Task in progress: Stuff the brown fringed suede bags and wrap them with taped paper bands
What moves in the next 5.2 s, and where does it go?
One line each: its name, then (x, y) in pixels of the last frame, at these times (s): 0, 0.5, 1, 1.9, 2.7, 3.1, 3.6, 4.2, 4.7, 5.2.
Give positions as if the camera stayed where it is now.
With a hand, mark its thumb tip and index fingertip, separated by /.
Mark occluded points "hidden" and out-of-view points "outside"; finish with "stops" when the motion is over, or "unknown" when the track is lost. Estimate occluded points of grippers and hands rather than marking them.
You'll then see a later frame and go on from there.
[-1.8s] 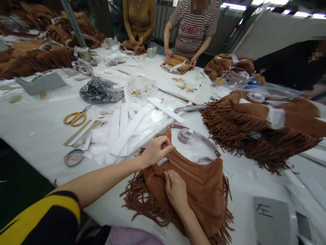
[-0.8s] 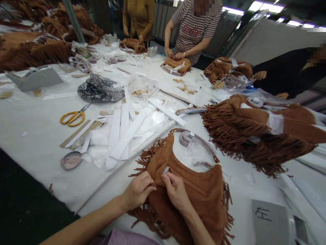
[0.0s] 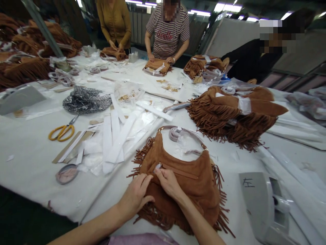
left hand: (151, 197)/(153, 177) (150, 190)/(152, 177) (144, 190)/(147, 182) (142, 179)/(142, 175) (155, 179)/(152, 179) (146, 174)/(144, 176) (158, 179)/(154, 175) (137, 179)/(137, 173) (142, 179)/(139, 181) (140, 174)/(139, 179)
right hand: (155, 169)/(162, 179) (200, 220)/(203, 206) (230, 212)/(219, 213) (156, 172)/(156, 180) (165, 171)/(160, 177) (154, 173)/(156, 180) (161, 173)/(156, 175) (155, 174)/(156, 181) (177, 195)/(171, 194) unknown

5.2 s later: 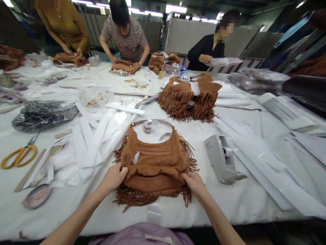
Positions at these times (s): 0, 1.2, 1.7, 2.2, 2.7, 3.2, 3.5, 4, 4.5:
left hand: (122, 166)/(122, 171) (117, 167)/(116, 172) (117, 169)/(118, 174) (117, 170)/(118, 174) (118, 169)/(119, 173) (118, 167)/(118, 172) (134, 179)/(128, 160) (130, 176)/(126, 166) (132, 170)/(131, 163)

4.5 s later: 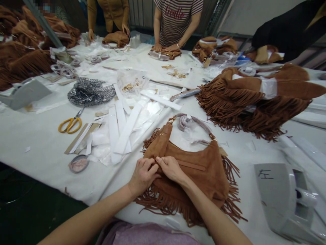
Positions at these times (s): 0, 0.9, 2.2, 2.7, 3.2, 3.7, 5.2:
brown fringed suede bag: (187, 174) (182, 177) (185, 179) (189, 183) (193, 184) (188, 182) (184, 183)
left hand: (159, 173)/(159, 165) (147, 180)/(151, 180) (162, 191)/(159, 182) (217, 206)/(207, 206) (231, 214)/(211, 206) (211, 220)/(207, 210) (154, 192)/(148, 184)
right hand: (157, 157)/(164, 169) (207, 218)/(213, 206) (217, 215)/(215, 197) (235, 214)/(233, 213) (215, 208)/(215, 212) (220, 210)/(218, 213) (211, 215)/(212, 214)

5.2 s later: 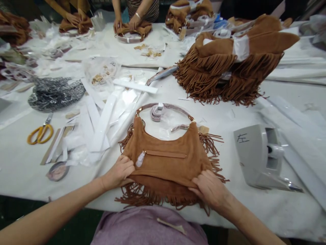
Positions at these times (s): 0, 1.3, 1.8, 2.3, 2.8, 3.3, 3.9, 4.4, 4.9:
brown fringed suede bag: (166, 163) (168, 159) (167, 161) (168, 159) (168, 162) (168, 161) (167, 163) (168, 161) (158, 163)
left hand: (137, 179)/(131, 172) (163, 185)/(160, 178) (165, 176)/(152, 173) (164, 170)/(163, 169) (167, 190)/(153, 181) (164, 201)/(157, 178) (144, 178)/(137, 177) (130, 182)/(134, 179) (131, 184)/(137, 179)
right hand: (190, 186)/(192, 184) (186, 186)/(190, 179) (186, 178)/(190, 175) (183, 177)/(182, 172) (181, 167)/(184, 177) (170, 196)/(175, 179) (185, 182)/(193, 181) (185, 181)/(191, 178) (120, 162)/(134, 170)

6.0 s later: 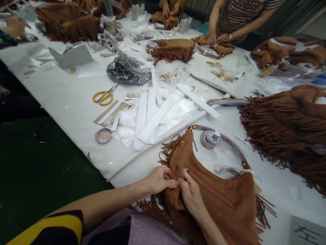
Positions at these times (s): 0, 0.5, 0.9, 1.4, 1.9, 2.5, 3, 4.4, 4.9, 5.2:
brown fringed suede bag: (210, 197) (207, 200) (207, 201) (200, 198) (190, 197) (193, 201) (191, 198) (196, 209) (191, 206) (190, 206)
left hand: (180, 186)/(174, 182) (165, 181)/(162, 182) (160, 179)/(154, 185) (150, 173)/(149, 178) (150, 175)/(143, 178) (154, 179)/(150, 179) (152, 178)/(146, 179) (186, 233)/(180, 223) (183, 220)/(177, 216) (185, 225)/(177, 219)
right hand: (179, 178)/(176, 180) (184, 181)/(182, 192) (188, 184)/(189, 194) (187, 185)/(189, 194) (190, 200)/(192, 206) outside outside outside outside outside

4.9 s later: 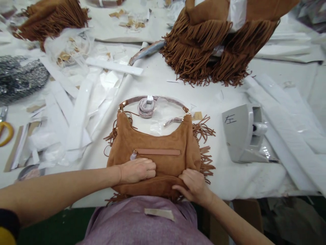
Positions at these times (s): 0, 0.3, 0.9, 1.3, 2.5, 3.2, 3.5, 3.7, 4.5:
brown fringed suede bag: (156, 161) (154, 162) (155, 163) (155, 162) (160, 164) (155, 169) (155, 166) (156, 164) (149, 151)
left hand: (153, 176)/(148, 177) (154, 179)/(149, 179) (154, 179)/(148, 179) (153, 176)/(147, 179) (152, 175)/(149, 177) (127, 201)/(124, 181) (127, 179)/(120, 175) (131, 173)/(123, 171) (127, 159)/(120, 157)
right hand: (173, 185)/(179, 182) (208, 196)/(213, 174) (194, 184)/(193, 185) (188, 175)/(189, 175) (186, 173)/(184, 172) (168, 185)/(176, 183) (169, 178)/(174, 178) (168, 174)/(174, 176) (161, 158)/(169, 159)

